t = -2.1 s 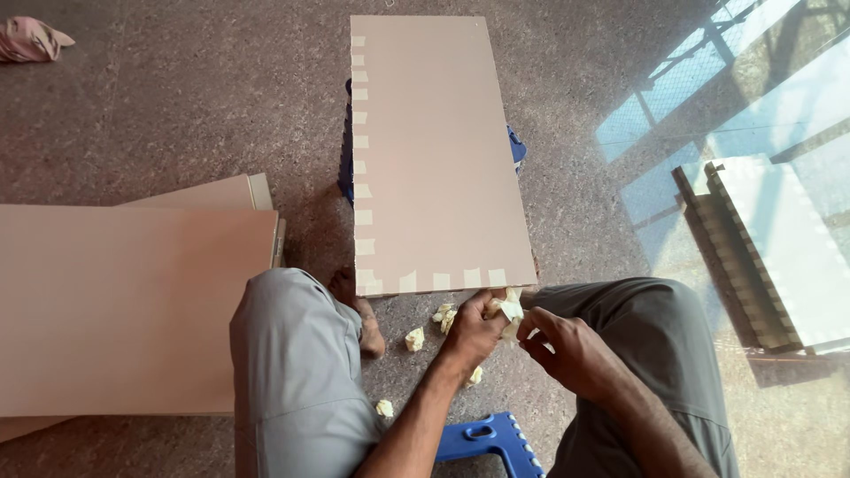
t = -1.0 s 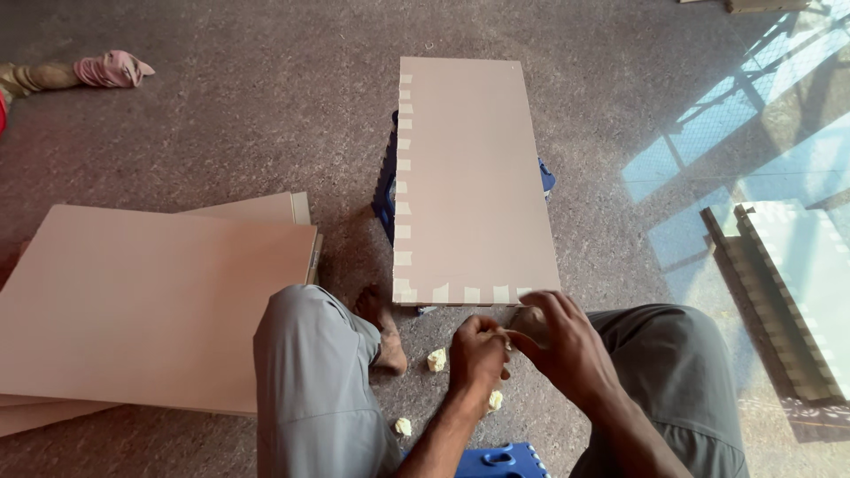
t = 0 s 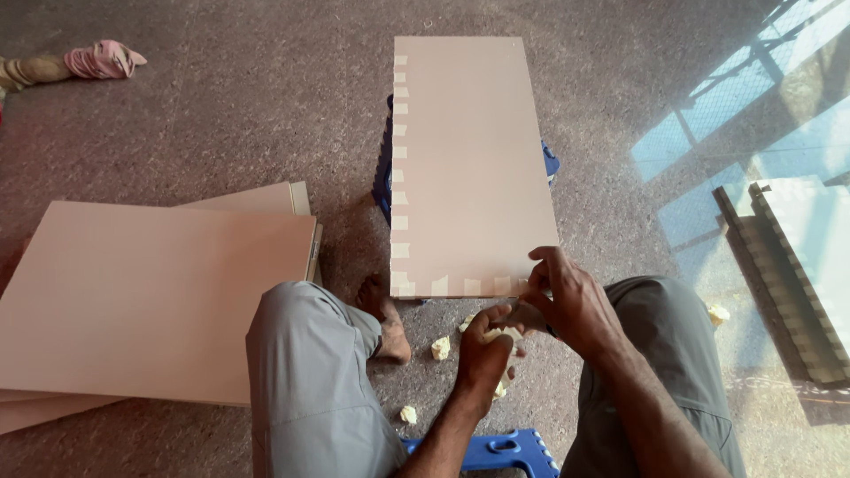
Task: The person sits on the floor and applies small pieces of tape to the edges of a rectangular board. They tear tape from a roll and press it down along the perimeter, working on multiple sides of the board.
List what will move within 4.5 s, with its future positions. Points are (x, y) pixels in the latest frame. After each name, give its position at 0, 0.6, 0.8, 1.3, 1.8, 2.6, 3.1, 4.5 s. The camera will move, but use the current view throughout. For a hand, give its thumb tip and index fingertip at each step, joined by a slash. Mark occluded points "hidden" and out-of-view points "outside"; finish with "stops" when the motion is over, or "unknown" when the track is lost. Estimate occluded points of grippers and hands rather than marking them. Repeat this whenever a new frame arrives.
crumpled wad of masking tape: (501, 336) (508, 331) (510, 323) (509, 305) (508, 333) (481, 328) (503, 318) (481, 346)
left hand: (508, 346)/(507, 311) (513, 331)/(519, 301) (508, 314)/(514, 309) (510, 296)/(510, 290) (509, 324)/(519, 308) (479, 328)/(491, 311) (500, 320)/(507, 307) (474, 365)/(471, 348)
right hand: (528, 291)/(537, 259) (527, 287)/(529, 276) (532, 326)/(534, 305) (535, 315)/(537, 282) (502, 299)/(526, 241) (508, 278)/(509, 271) (516, 346)/(520, 331) (504, 284)/(503, 257)

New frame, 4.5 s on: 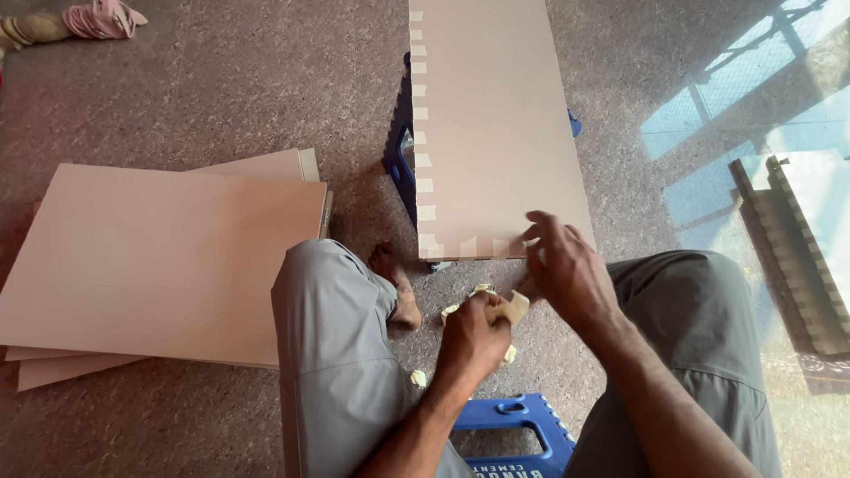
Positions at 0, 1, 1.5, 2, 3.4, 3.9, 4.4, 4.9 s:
crumpled wad of masking tape: (509, 309) (490, 288) (473, 296) (474, 290) (478, 270) (471, 269) (482, 321) (420, 274)
left hand: (502, 327)/(497, 312) (501, 292)/(506, 273) (473, 291)/(480, 287) (474, 288)/(482, 275) (476, 268)/(479, 272) (482, 261)/(477, 252) (482, 322)/(477, 315) (421, 278)/(421, 267)
right hand: (536, 246)/(536, 218) (510, 286)/(517, 266) (483, 271)/(485, 215) (481, 258)/(483, 222) (488, 288)/(498, 278) (498, 287)/(499, 250) (454, 261)/(475, 189) (464, 241)/(481, 196)

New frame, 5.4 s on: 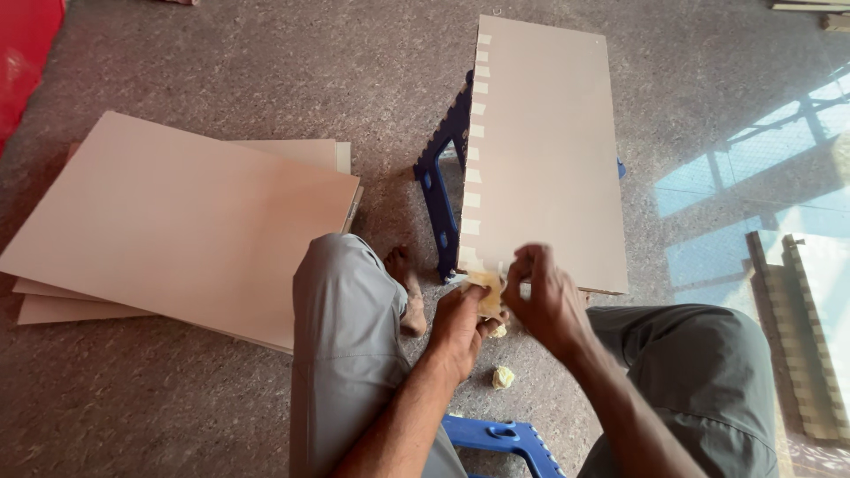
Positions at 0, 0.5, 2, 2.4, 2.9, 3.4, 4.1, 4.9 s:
rectangular beige board with taped edges: (545, 151) (545, 151) (545, 151) (545, 151) (545, 151) (540, 148) (534, 148) (527, 149)
crumpled wad of masking tape: (486, 293) (483, 280) (486, 307) (485, 294) (471, 279) (456, 284) (475, 310) (447, 299)
left hand: (485, 288)/(494, 290) (487, 280)/(480, 270) (480, 302)/(475, 277) (485, 292)/(486, 291) (467, 272)/(466, 264) (452, 275)/(452, 252) (469, 314)/(477, 298) (444, 292)/(447, 281)
right hand: (515, 274)/(520, 258) (515, 297)/(513, 286) (500, 259)/(492, 232) (510, 309)/(505, 290) (515, 288)/(514, 281) (472, 263)/(473, 254) (506, 285)/(499, 275) (485, 259)/(484, 270)

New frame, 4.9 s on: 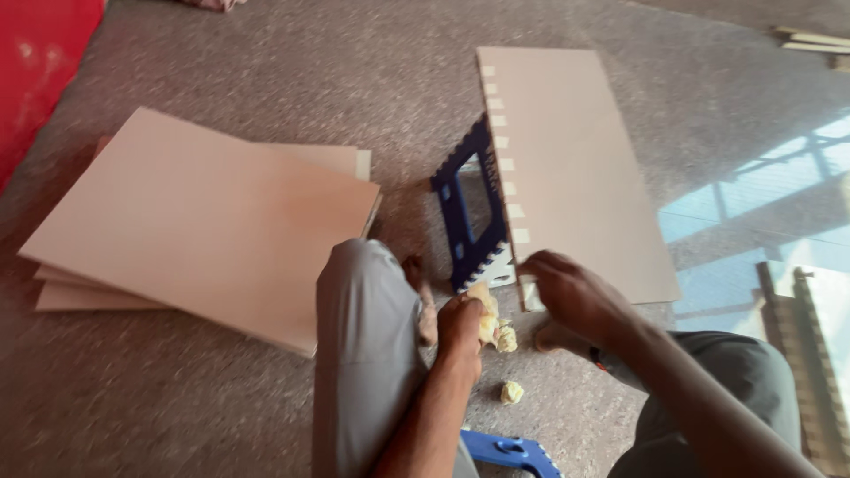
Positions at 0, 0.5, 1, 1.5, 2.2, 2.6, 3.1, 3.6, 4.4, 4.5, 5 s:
crumpled wad of masking tape: (486, 316) (516, 320) (513, 319) (511, 308) (519, 324) (512, 342) (513, 339) (514, 328) (516, 336) (519, 337) (533, 325)
left hand: (484, 309)/(485, 298) (512, 315)/(515, 299) (511, 312)/(511, 294) (507, 305)/(516, 301) (511, 314)/(509, 314) (506, 319)/(514, 313) (505, 313)/(505, 321) (513, 319)/(517, 322) (504, 319)/(512, 321) (509, 319)/(511, 321) (535, 322)/(537, 309)
right hand: (534, 278)/(533, 289) (555, 321)/(525, 290) (545, 298)/(527, 275) (543, 279)/(541, 259) (540, 305)/(553, 259) (541, 301)/(551, 271) (540, 302)/(552, 272) (551, 303)/(555, 274) (554, 298)/(553, 273) (556, 296)/(552, 280) (557, 343)/(558, 334)

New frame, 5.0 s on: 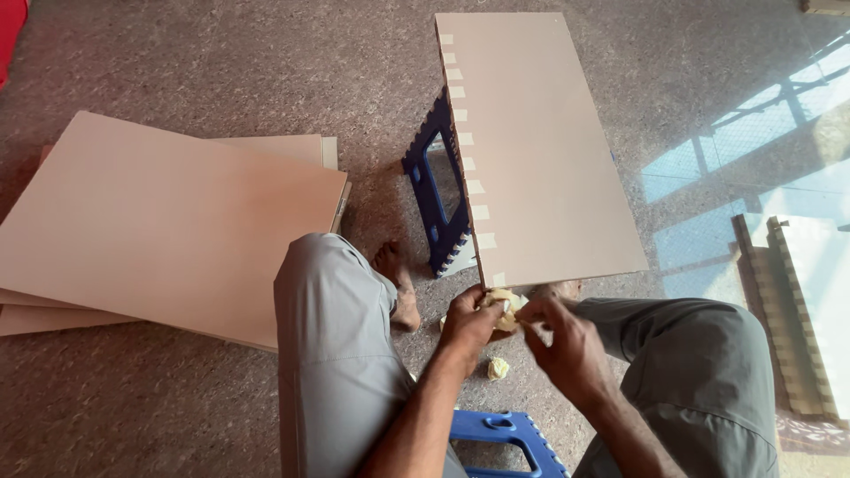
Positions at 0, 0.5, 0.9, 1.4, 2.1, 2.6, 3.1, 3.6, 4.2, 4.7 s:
crumpled wad of masking tape: (501, 308) (472, 318) (483, 309) (471, 314) (470, 313) (493, 303) (463, 297) (465, 303) stops
left hand: (502, 305)/(504, 291) (461, 314)/(459, 304) (469, 305)/(466, 289) (466, 313)/(463, 296) (460, 311)/(469, 302) (501, 312)/(501, 300) (467, 305)/(461, 289) (471, 313)/(457, 295) stops
right hand: (524, 326)/(524, 316) (497, 290)/(513, 252) (504, 282)/(517, 250) (513, 279)/(523, 261) (517, 286)/(516, 273) (527, 315)/(524, 303) (512, 305)/(504, 284) (513, 304)/(508, 281) (501, 296)/(509, 286) (513, 295)/(499, 287)

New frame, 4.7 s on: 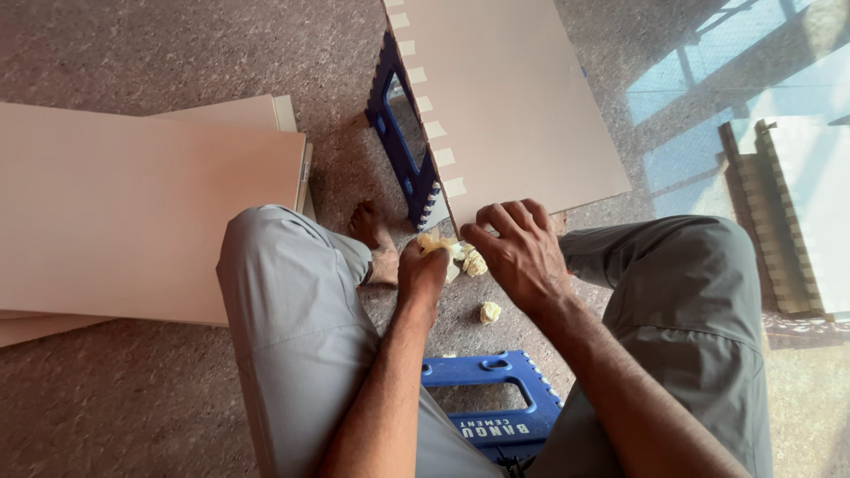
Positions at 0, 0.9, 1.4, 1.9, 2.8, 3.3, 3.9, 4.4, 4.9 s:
left hand: (442, 263)/(434, 245) (442, 264)/(437, 245) (443, 264)/(437, 249) (449, 261)/(445, 251) (445, 261)/(441, 245) (447, 260)/(441, 244) (443, 261)/(431, 243) (445, 257)/(435, 240) (454, 254)/(451, 237)
right hand: (482, 237)/(465, 232) (478, 241)/(463, 237) (467, 239)/(468, 228) (466, 237)/(466, 228) (454, 238)/(458, 230) (463, 243)/(461, 236) (487, 227)/(489, 221) (499, 231)/(502, 216) (494, 261)/(470, 230)

